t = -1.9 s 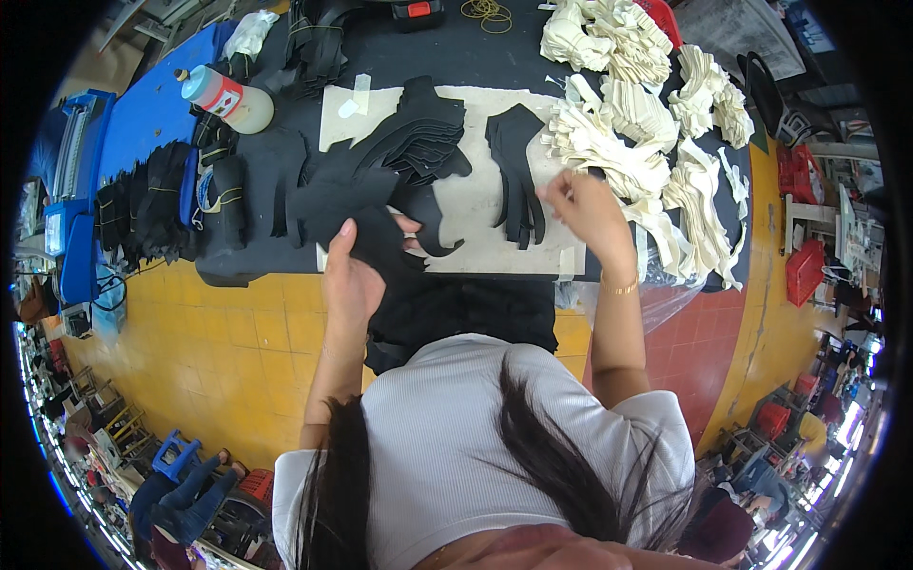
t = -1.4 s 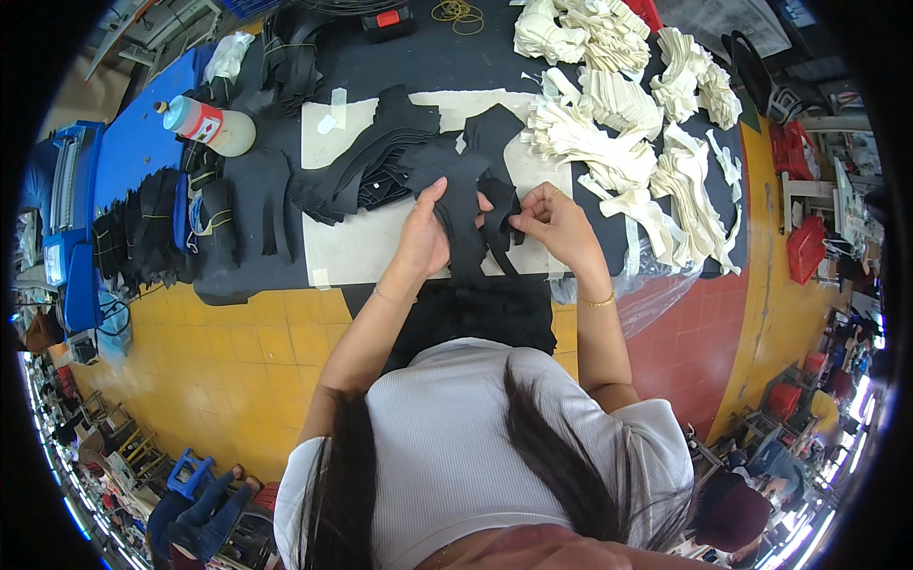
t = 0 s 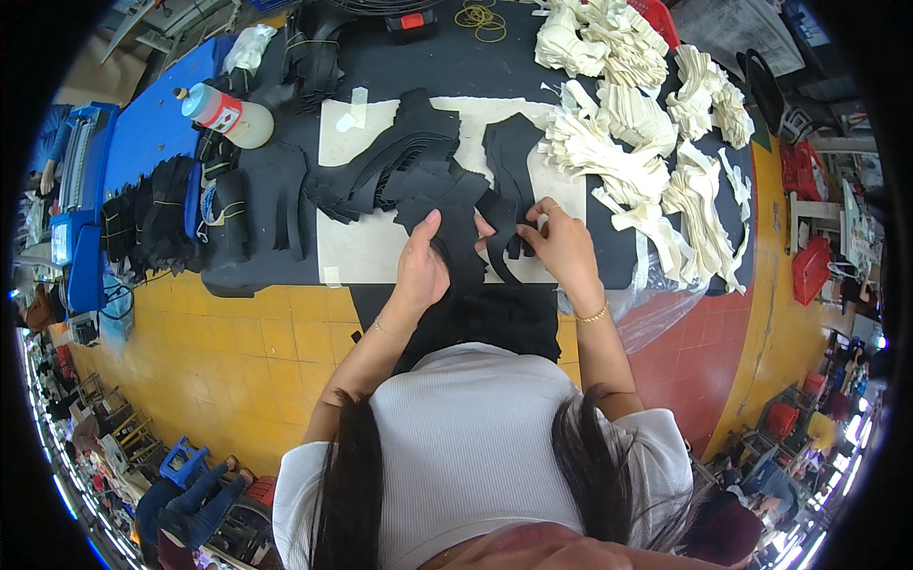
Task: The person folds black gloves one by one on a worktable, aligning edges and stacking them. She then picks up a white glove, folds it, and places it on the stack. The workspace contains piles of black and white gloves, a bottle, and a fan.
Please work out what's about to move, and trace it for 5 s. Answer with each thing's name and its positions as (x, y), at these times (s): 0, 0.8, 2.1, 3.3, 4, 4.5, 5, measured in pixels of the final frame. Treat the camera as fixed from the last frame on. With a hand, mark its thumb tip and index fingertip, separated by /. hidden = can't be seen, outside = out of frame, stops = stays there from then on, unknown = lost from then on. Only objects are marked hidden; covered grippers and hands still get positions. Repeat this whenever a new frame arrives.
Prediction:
stack of curved black fabric pieces: (448, 211) (407, 225) (351, 248) (356, 228) (396, 237) (405, 250) (409, 251)
left hand: (428, 209)/(471, 207) (384, 239)/(466, 229) (393, 246)/(420, 224) (363, 209)/(404, 208) (412, 225)/(454, 220) (419, 222)/(441, 216) (412, 210)/(426, 205)
right hand: (527, 222)/(535, 215) (444, 238)/(460, 225) (474, 186)/(469, 160) (612, 210)/(608, 195) (448, 207)/(453, 194) (460, 221)/(466, 215) (472, 223)/(482, 215)

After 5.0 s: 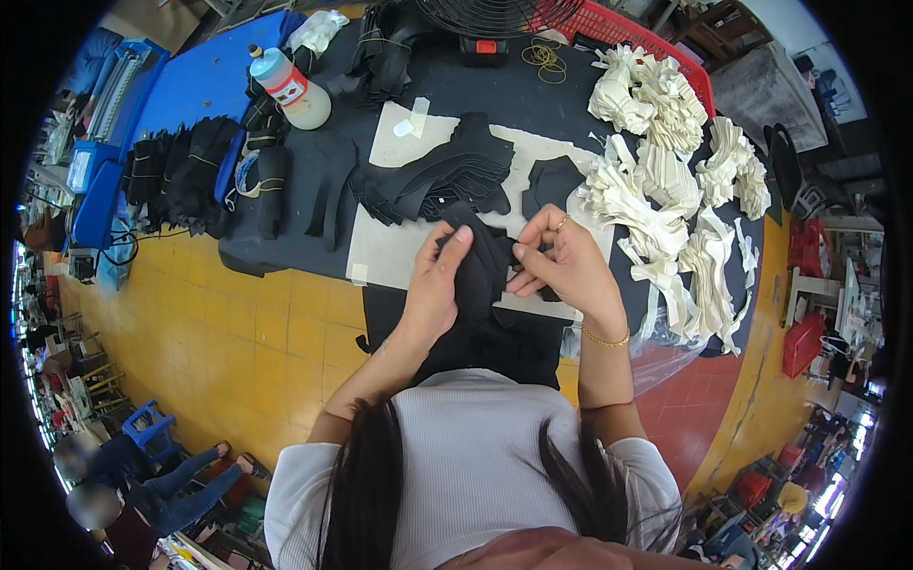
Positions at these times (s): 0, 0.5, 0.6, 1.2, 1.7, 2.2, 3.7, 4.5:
stack of curved black fabric pieces: (478, 259) (360, 234) (326, 246) (309, 196) (328, 195) (315, 165) stops
large fanned stack of black fabric pieces: (445, 171) (445, 171) (445, 171) (445, 171) (445, 171) (445, 171) (452, 167) (422, 161)
single black fabric piece: (499, 254) (579, 353) (595, 375) (552, 213) hidden hidden hidden hidden
left hand: (458, 226)/(471, 224) (320, 206)/(339, 202) (283, 217)/(308, 209) (276, 150)/(293, 145) (337, 163)/(274, 146) (463, 183)/(442, 133) (430, 171)/(441, 145) (435, 165)/(440, 136)
right hand: (514, 249)/(524, 243) (636, 345)/(645, 343) (658, 341)/(665, 335) (569, 172)/(575, 156) (574, 228)/(579, 213) (532, 245)/(537, 226) (506, 260)/(508, 242) (482, 159)/(481, 152)

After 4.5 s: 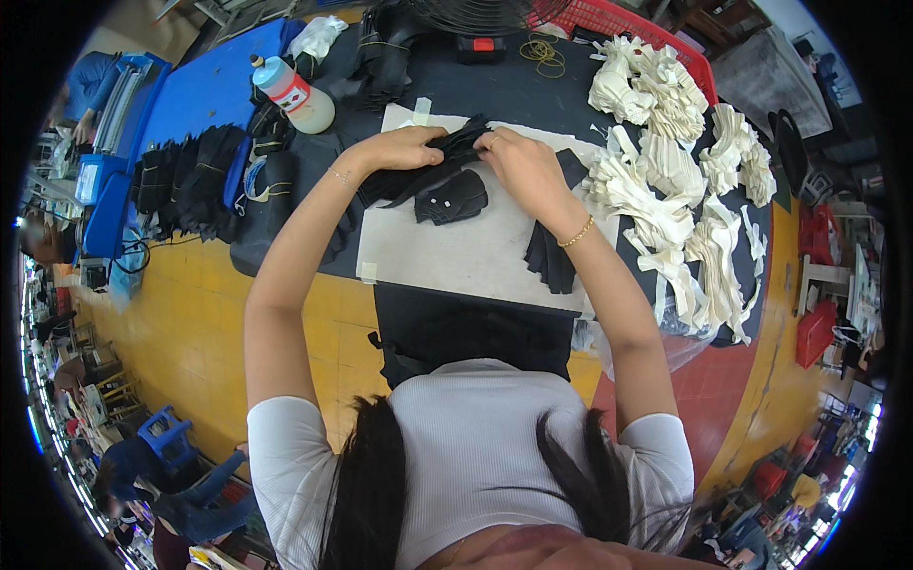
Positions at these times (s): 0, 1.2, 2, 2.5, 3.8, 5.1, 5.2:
large fanned stack of black fabric pieces: (425, 160) (381, 171) (305, 262) (325, 253) (381, 237) (390, 257) (392, 266)
small stack of short black fabric pieces: (452, 199) (452, 199) (446, 198) (440, 205) (441, 113) stops
Y-shaped black fabric piece: hidden hidden hidden hidden (438, 208) (448, 178) (448, 178)
left hand: (439, 163)/(444, 135) (396, 160)/(420, 151) (295, 270)/(325, 254) (318, 262)/(350, 251) (401, 245)/(409, 240) (439, 303)/(431, 268) (436, 303)/(428, 252)
right hand: (484, 155)/(483, 148) (446, 161)/(457, 147) (454, 220)/(441, 164) (444, 232)/(449, 190) (442, 217)/(449, 210) (428, 283)/(420, 264) (438, 287)/(427, 276)

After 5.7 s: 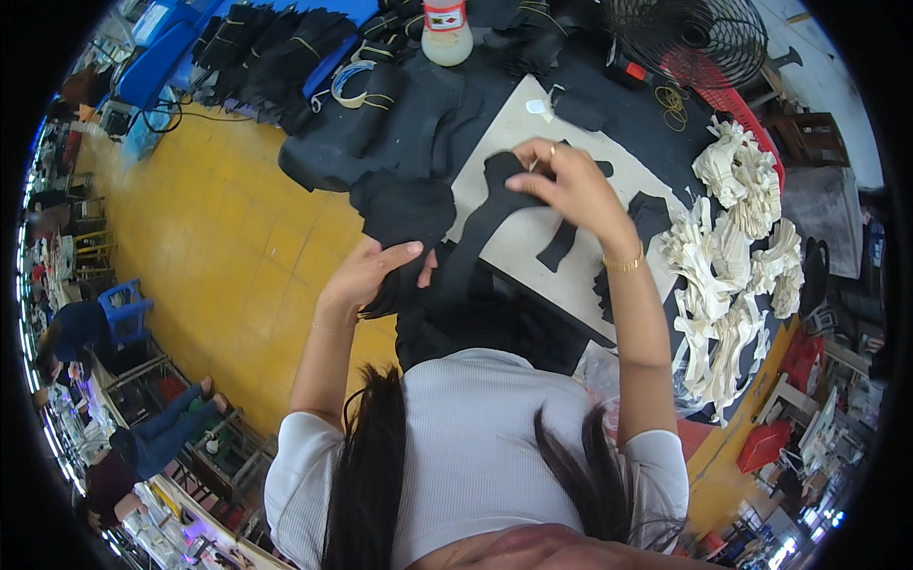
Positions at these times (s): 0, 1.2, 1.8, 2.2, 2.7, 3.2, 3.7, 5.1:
large fanned stack of black fabric pieces: (404, 221) (454, 224) (458, 218) (418, 218) (433, 217) (446, 221) (421, 214) (436, 217)
Y-shaped black fabric piece: (488, 214) (510, 155) (510, 155) hidden hidden hidden hidden hidden
left hand: (421, 244)/(429, 255) (465, 245)/(478, 231) (480, 242)/(491, 221) (438, 243)/(446, 226) (453, 239)/(467, 220) (469, 244)/(472, 224) (438, 228)/(438, 210) (455, 236)/(458, 217)
right hand: (514, 187)/(515, 166) (602, 169)/(604, 159) (507, 235)/(510, 202) (511, 166)/(516, 157) (481, 225)/(481, 195) (600, 176)/(601, 159) (484, 207)/(501, 197) (479, 231)/(493, 210)

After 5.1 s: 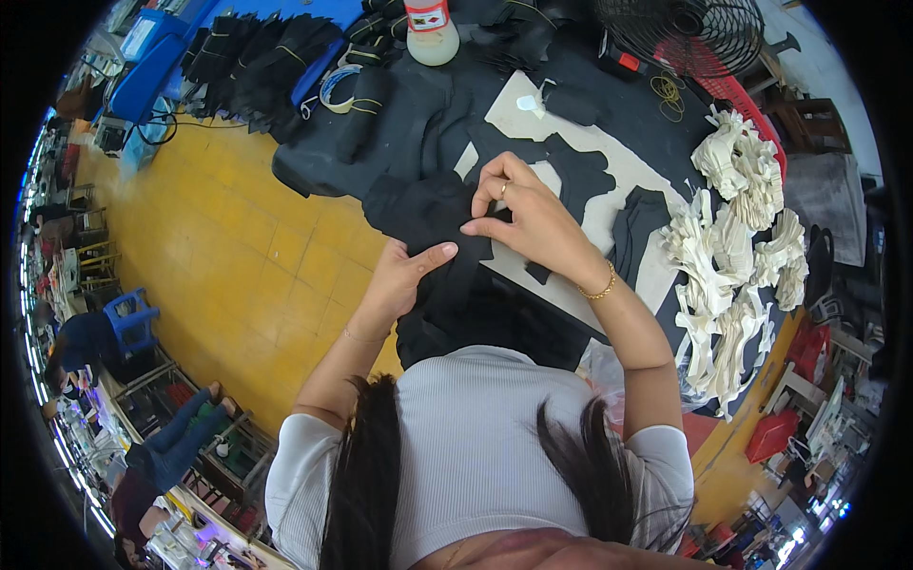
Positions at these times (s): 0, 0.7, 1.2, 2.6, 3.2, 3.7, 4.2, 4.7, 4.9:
large fanned stack of black fabric pieces: (428, 221) (428, 223) (449, 229) (445, 222) (413, 223) (451, 226) (461, 229) (414, 228) (409, 230)
left hand: (448, 240)/(450, 220) (440, 231)/(461, 228) (468, 246)/(473, 229) (459, 233)/(473, 227) (422, 230)/(440, 223) (442, 229)/(471, 232) (468, 240)/(483, 237) (418, 238)/(429, 232) (414, 241)/(427, 231)
right hand: (470, 234)/(485, 212) (468, 217)/(469, 201) (528, 206)/(535, 179) (483, 244)/(487, 215) (510, 130)/(523, 117) (588, 190)/(587, 172) (489, 249)/(497, 224) (499, 150)/(511, 141) (496, 139)/(504, 118)

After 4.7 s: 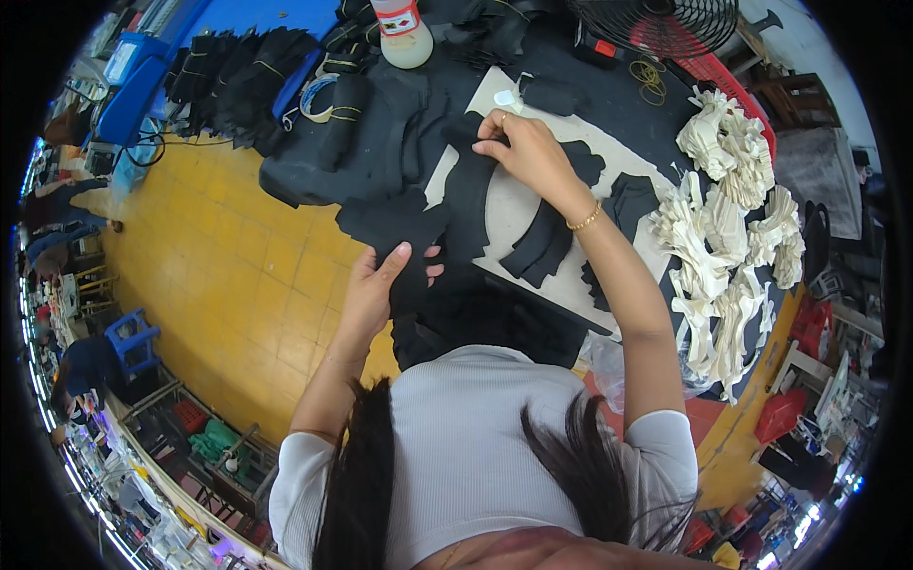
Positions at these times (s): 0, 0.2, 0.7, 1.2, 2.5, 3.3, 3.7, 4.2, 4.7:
large fanned stack of black fabric pieces: (399, 231) (395, 234) (443, 225) (426, 225) (442, 225) hidden hidden hidden hidden
stack of Y-shaped black fabric pieces: hidden hidden hidden hidden hidden (550, 208) (550, 208) (570, 166) (557, 176)
left hand: (404, 241)/(415, 234) (400, 244)/(413, 233) (442, 231)/(464, 231) (425, 235)/(430, 227) (438, 240)/(457, 224) (493, 226)/(467, 173) (477, 182)/(467, 120) (567, 208)/(543, 156) (552, 215)/(535, 179)
right hand: (479, 147)/(491, 137) (475, 136)/(482, 115) (566, 183)/(570, 165) (480, 204)/(483, 186) (483, 189)/(490, 175) (567, 178)/(573, 158) (573, 199)/(581, 172) (585, 191)/(592, 148) (588, 185)/(594, 152)

